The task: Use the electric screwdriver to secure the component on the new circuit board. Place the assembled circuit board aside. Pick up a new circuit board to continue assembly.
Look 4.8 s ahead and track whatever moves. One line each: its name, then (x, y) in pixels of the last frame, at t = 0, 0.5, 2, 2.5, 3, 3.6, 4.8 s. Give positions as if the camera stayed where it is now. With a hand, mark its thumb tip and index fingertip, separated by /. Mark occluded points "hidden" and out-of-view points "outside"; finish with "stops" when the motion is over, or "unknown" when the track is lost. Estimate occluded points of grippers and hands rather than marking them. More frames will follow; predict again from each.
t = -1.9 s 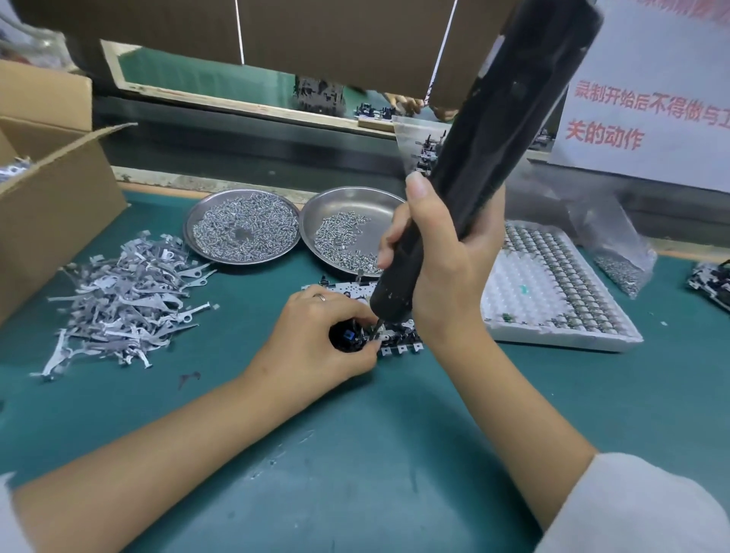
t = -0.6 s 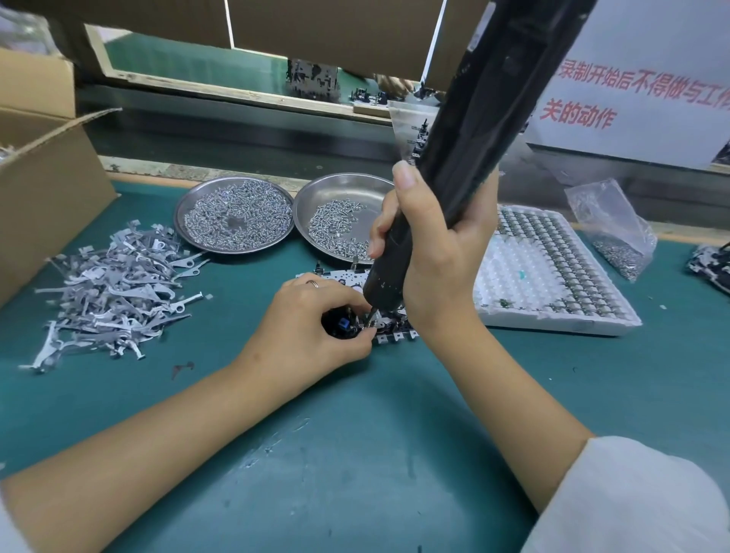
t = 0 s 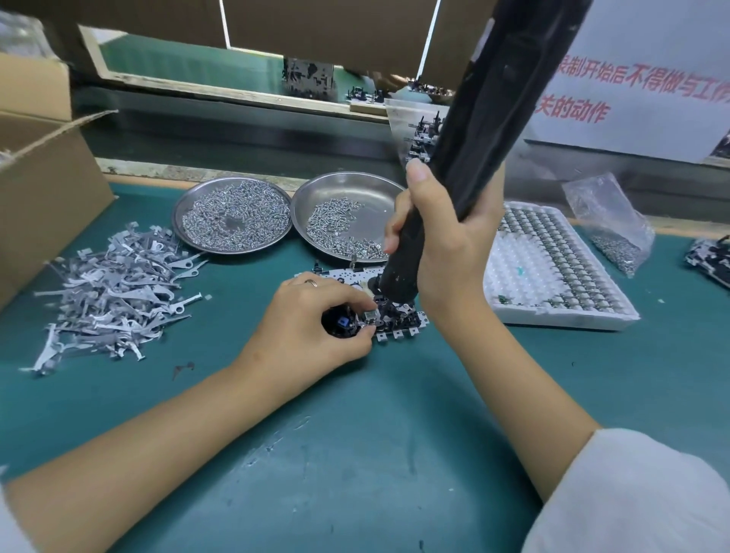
black electric screwdriver: (488, 120) (502, 52) stops
black and silver circuit board: (367, 304) outside outside outside outside hidden hidden
black and silver circuit board: hidden hidden hidden hidden (498, 103) (359, 275) (347, 303)
left hand: (370, 327)/(375, 309) (336, 261)/(346, 250) (351, 204)/(361, 188) unknown
right hand: (408, 164)/(435, 162) (450, 223)/(456, 205) (379, 319)/(358, 298) (400, 297)/(378, 258) (405, 287)/(381, 257) (429, 264)/(428, 215) (384, 292)/(372, 275)

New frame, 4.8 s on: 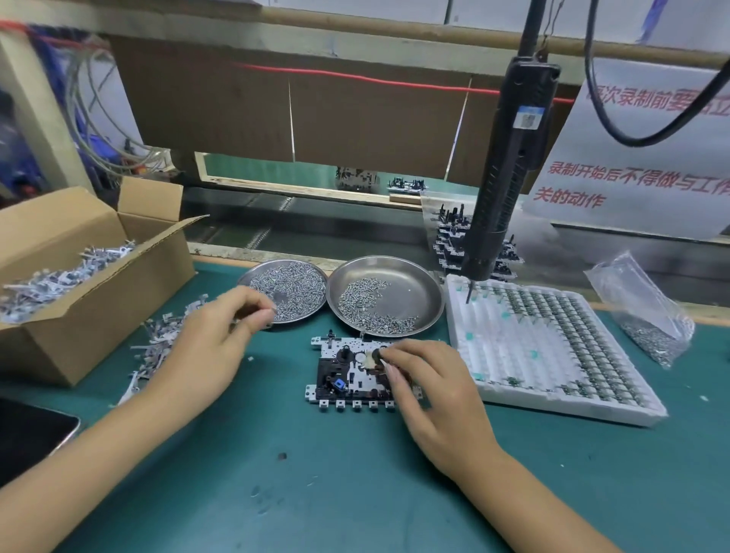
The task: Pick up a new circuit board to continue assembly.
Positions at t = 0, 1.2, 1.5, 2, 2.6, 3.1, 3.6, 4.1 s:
flat metal lever: (269, 312) (377, 353) (369, 363) (363, 378) stops
left hand: (268, 315)/(277, 318) (368, 358)/(371, 346) (359, 373)/(364, 357) (362, 375)/(364, 355) (363, 379)/(370, 355) (364, 379)/(370, 351) (328, 317)/(333, 313) (293, 294)/(295, 295)
right hand: (391, 366)/(383, 350) (391, 357)/(393, 350) (388, 372)/(376, 363) (370, 392)/(364, 373) (378, 385)/(377, 383) (383, 371)/(380, 377) (395, 355)/(388, 362) (392, 355)/(387, 365)

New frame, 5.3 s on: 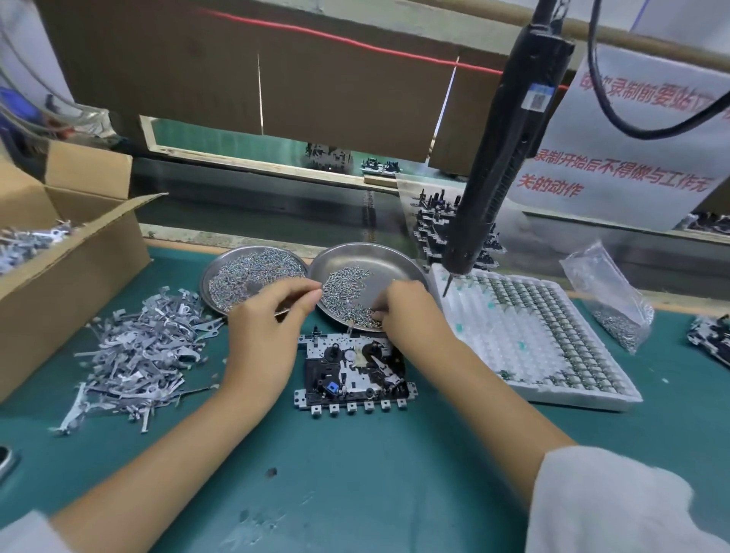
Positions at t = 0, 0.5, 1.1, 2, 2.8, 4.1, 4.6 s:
small green and silver component: hidden hidden hidden hidden (567, 353) (379, 336) (380, 336)
left hand: (318, 294)/(323, 284) (349, 318)/(346, 300) (369, 329)/(362, 307) (373, 339)/(367, 309) (352, 311)/(351, 303) (373, 339)/(378, 319) (377, 341)/(380, 327)
right hand: (385, 310)/(380, 313) (388, 300)/(386, 296) (366, 322)/(364, 322) (371, 328)/(368, 330) (580, 358)/(556, 347) (390, 339)/(381, 322) (384, 347)/(382, 326)

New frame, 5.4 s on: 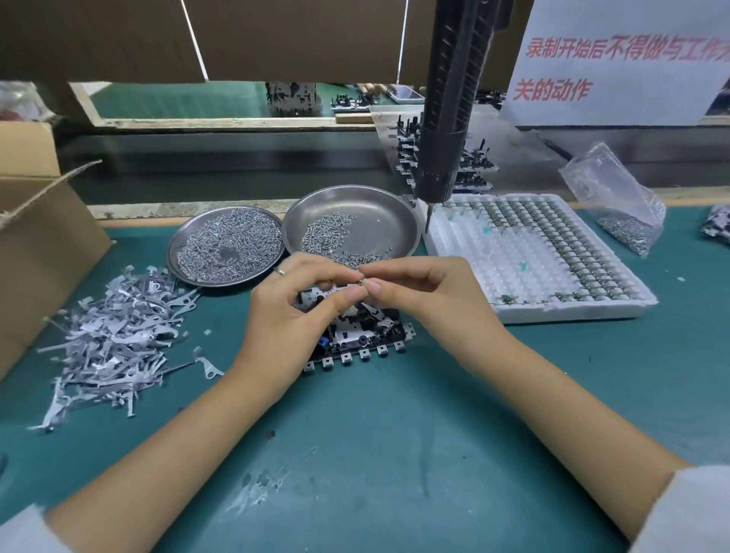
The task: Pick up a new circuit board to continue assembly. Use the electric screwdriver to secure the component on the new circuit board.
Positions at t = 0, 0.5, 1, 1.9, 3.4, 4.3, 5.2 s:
black electric screwdriver: (460, 63) (460, 63) (460, 63) (460, 63) (412, 135) (415, 133) (424, 130)
black and silver circuit board: (354, 328) (354, 328) (354, 328) (346, 324) (329, 329) (328, 330) (337, 329)
small green and silver component: (363, 283) (362, 298) (343, 340) (352, 333) stops
left hand: (365, 288)/(365, 275) (367, 306)/(362, 264) (305, 277)/(322, 276) (355, 346)/(359, 322) (356, 347)/(352, 328) (354, 347)/(352, 326) (354, 347)/(359, 324)
right hand: (367, 286)/(358, 268) (368, 305)/(358, 287) (353, 342)/(342, 335) (410, 244)/(412, 226) (337, 189)/(373, 167) (337, 192)/(372, 172) (355, 190)/(385, 172)

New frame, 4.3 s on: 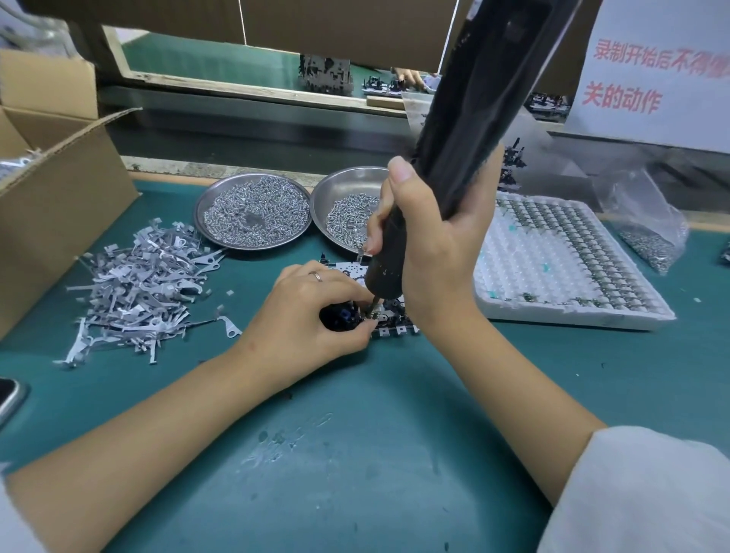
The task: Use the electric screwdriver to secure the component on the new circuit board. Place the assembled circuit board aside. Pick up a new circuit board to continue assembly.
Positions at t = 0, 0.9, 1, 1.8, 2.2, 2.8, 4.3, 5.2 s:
black electric screwdriver: (470, 116) (473, 116) (477, 117) outside stops
black and silver circuit board: (360, 301) (370, 301) (370, 301) (369, 306) (629, 407) outside hidden hidden
black and silver circuit board: hidden hidden hidden hidden hidden (508, 143) (354, 333) (373, 303)
left hand: (376, 324)/(376, 303) (376, 324)/(383, 302) (376, 324)/(382, 304) (289, 226)/(310, 218) (301, 235)/(321, 225) (398, 179)/(401, 166) (331, 384)/(321, 331) (368, 257)/(371, 233)
right hand: (390, 164)/(428, 148) (405, 166)/(439, 150) (405, 166)/(441, 146) (309, 343)/(319, 324) (542, 433)/(546, 431) (437, 250)/(439, 268) (363, 363)/(351, 320) (376, 290)/(366, 271)

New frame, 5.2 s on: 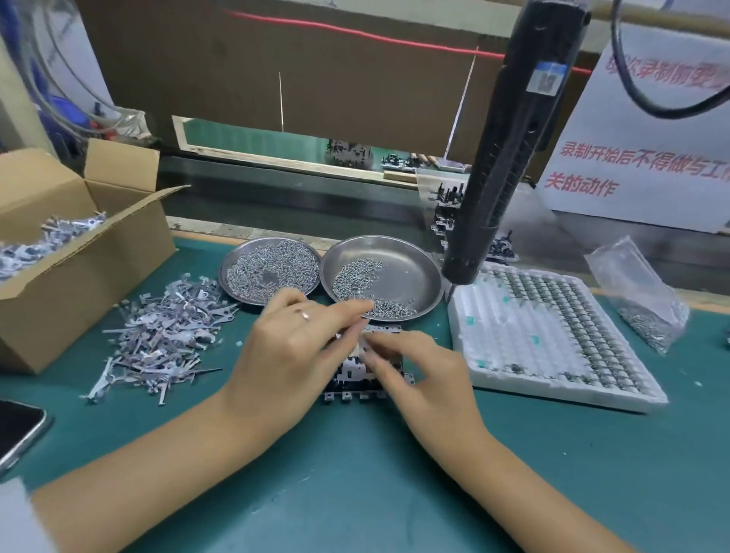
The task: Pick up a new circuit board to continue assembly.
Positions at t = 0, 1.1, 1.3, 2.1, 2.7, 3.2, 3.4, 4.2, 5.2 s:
flat metal lever: (363, 334) (351, 365) stops
left hand: (360, 323)/(364, 302) (359, 369)/(355, 347) (354, 364)/(357, 348) (358, 372)/(355, 353) (358, 372)/(360, 341) (285, 275)/(284, 277) (281, 273)/(283, 269) (359, 305)/(352, 289) (380, 320)/(371, 290)
right hand: (366, 353)/(359, 334) (364, 377)/(355, 359) (364, 379)/(352, 356) (375, 357)/(370, 361) (383, 354)/(377, 361) (388, 347)/(384, 359) (392, 341)/(384, 347) (402, 290)/(399, 296) (373, 309)/(369, 306)

